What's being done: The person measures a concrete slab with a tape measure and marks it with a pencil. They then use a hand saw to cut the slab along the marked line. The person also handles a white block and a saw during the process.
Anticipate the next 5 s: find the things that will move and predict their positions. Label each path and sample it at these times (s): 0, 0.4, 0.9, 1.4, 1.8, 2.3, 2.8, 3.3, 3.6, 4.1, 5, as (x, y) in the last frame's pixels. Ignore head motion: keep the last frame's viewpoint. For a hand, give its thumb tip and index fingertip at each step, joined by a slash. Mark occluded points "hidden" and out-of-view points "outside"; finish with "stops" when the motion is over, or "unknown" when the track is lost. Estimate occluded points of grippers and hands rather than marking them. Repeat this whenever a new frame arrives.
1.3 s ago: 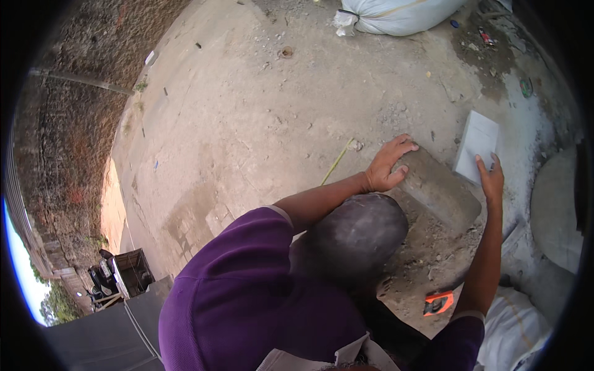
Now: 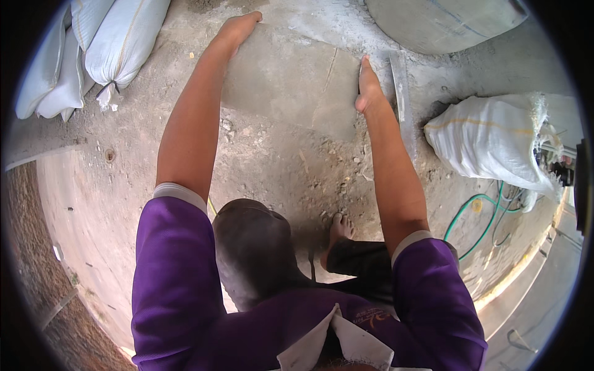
grey concrete slab: (291, 82) (291, 79) (290, 62) (297, 66) (306, 72) (305, 66) stops
hand saw with orange handle: (405, 116) (405, 116) (405, 116) (405, 116) (405, 116) (409, 136) (448, 163) hidden hidden hidden (492, 161)
left hand: (262, 18)/(260, 24) (265, 19)/(262, 29) (226, 25)/(227, 35) (287, 40)/(264, 19) (288, 43)/(270, 16) (297, 38)/(270, 21) (295, 34)/(271, 22) (289, 29)/(272, 21) (291, 28)/(274, 21) (290, 27)/(273, 20) (302, 32)/(285, 18)
right hand: (366, 55)/(348, 69) (355, 118)/(335, 118) (370, 74)/(352, 79) (355, 82)/(353, 95) (378, 120)/(386, 124) (389, 193)/(391, 187) (403, 216)/(408, 207) (378, 207)/(400, 181) (361, 198)/(378, 173) (365, 211)/(387, 182) (340, 123)/(359, 103)

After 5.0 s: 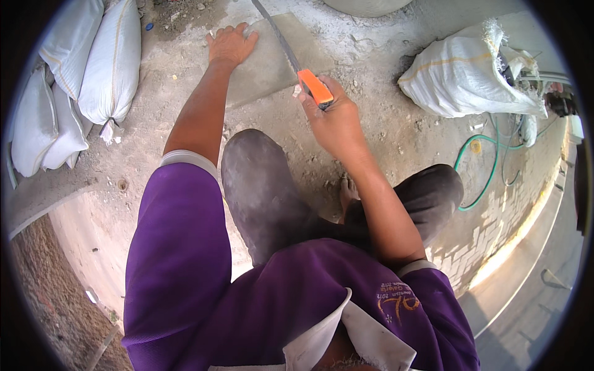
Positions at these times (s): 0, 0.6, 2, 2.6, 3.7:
hand saw with orange handle: (293, 60) (250, 45) (260, 71) (301, 26) (277, 11)
left hand: (260, 32)/(243, 24) (267, 33)/(244, 26) (266, 33)/(244, 30) (263, 27)/(242, 26) (250, 42)/(238, 54)
right hand: (304, 95)/(317, 75) (311, 108)/(321, 90) (319, 146)/(333, 114) (309, 93)/(321, 75) (321, 103)/(326, 98)

